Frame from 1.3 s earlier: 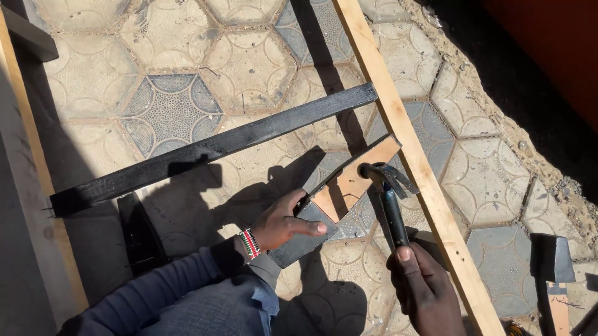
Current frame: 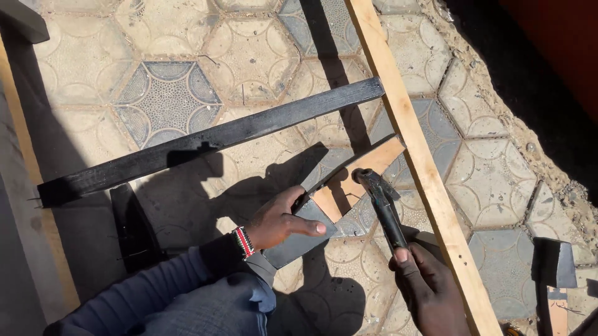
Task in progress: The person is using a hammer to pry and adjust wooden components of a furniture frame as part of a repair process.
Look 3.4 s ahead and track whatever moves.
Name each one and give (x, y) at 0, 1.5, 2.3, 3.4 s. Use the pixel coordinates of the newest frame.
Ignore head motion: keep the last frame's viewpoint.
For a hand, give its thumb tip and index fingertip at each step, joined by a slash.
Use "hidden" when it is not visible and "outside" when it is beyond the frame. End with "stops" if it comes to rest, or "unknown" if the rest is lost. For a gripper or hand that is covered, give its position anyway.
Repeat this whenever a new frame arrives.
claw hammer: (386, 211) (406, 247) outside (364, 229)
tapered black and tan wooden leg: (335, 199) (335, 202) (312, 194) (316, 202)
left hand: (320, 227)/(309, 204) (308, 233)/(310, 221) (302, 223)/(283, 196) (306, 230)/(283, 204)
right hand: (399, 255)/(397, 283) (418, 298)/(413, 322) outside (388, 274)/(384, 294)

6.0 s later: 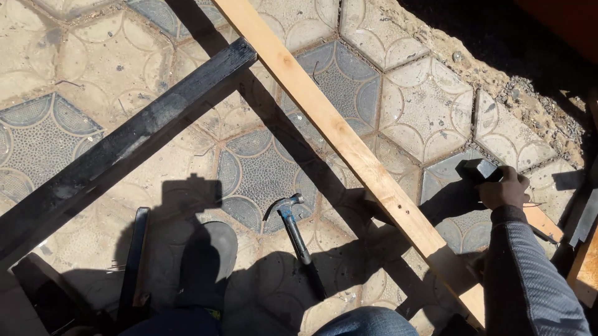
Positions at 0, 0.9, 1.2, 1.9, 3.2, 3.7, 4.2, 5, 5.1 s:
claw hammer: (297, 241) (297, 241) (293, 239) (317, 199) (328, 261) (256, 214) (278, 203) (265, 225) (265, 205)
tapered wooden leg with chipped paint: (519, 203) (190, 170) (156, 163) (156, 204) (181, 205) (188, 192) (163, 195) (169, 223) (165, 201)
right hand: (481, 182)/(496, 168) (268, 252)/(204, 243) (279, 244)/(308, 237) (300, 221)/(304, 221) (271, 298)/(288, 292) (275, 262)/(285, 270) (283, 243)/(295, 274) (272, 250)/(292, 270) (260, 275)/(287, 298)

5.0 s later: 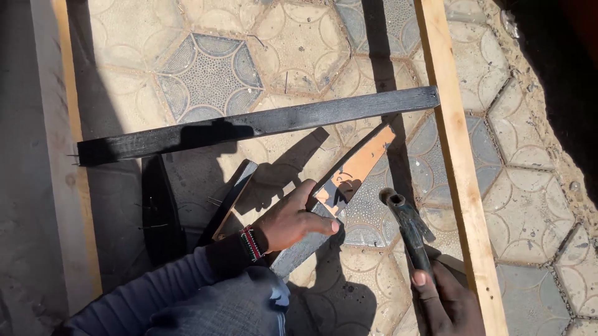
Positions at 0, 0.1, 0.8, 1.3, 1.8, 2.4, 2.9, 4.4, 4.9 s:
claw hammer: (411, 238) (448, 229) (423, 254) (406, 257) (412, 211) (394, 224) (465, 261) (423, 256) (415, 203)
tapered wooden leg with chipped paint: (335, 194) (341, 177) (339, 200) (347, 191) (347, 185) (342, 196) (342, 196) (346, 194) (338, 187)
left hand: (338, 216)/(317, 173) (336, 214)/(319, 180) (338, 217)/(323, 172) (344, 217)/(330, 175) (340, 220)/(347, 182) (342, 222)/(337, 178) (339, 218)/(328, 172) (337, 224)/(342, 197) (328, 220)/(315, 177)
right hand: (419, 262)/(417, 284) (434, 280)/(428, 306) (423, 287)/(422, 292) (396, 269)/(406, 286) (412, 251)/(409, 278) (401, 252)/(398, 278) (436, 290)/(420, 298) (396, 264)/(400, 282) (409, 246)/(401, 275)

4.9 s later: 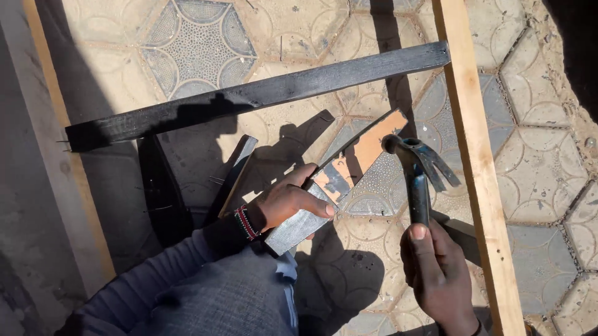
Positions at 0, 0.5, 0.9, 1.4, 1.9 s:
claw hammer: (418, 191) (419, 228) (377, 217) (381, 199) (374, 235)
tapered wooden leg with chipped paint: (336, 179) (335, 178) (329, 194) (319, 161) (345, 213)
left hand: (330, 215)/(312, 171) (326, 220)/(317, 172) (319, 220)/(323, 183) (324, 198)/(302, 150) (308, 219)/(317, 199)
right hand: (415, 236)/(408, 266) (396, 248)/(398, 273) (388, 235)/(394, 257) (383, 234)/(389, 220) (386, 199)/(387, 220)

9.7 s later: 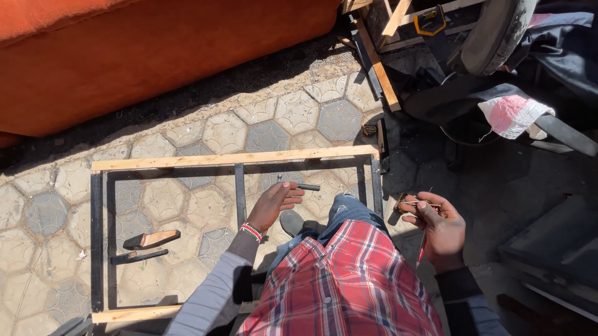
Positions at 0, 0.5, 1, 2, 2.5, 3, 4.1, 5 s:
bunch of screws: (422, 204) (374, 129) (429, 70) outside outside outside (348, 41) (350, 51)
red pencil: (422, 245) (397, 169) hidden hidden hidden hidden hidden hidden
left hand: (287, 183)/(297, 185) (358, 111)/(372, 112) (419, 56)/(434, 61) outside outside outside (359, 45)/(355, 47) (360, 53)/(357, 61)
right hand: (420, 205)/(421, 195) (389, 135)/(379, 108) (455, 84)/(440, 46) (403, 138)/(401, 139) unknown

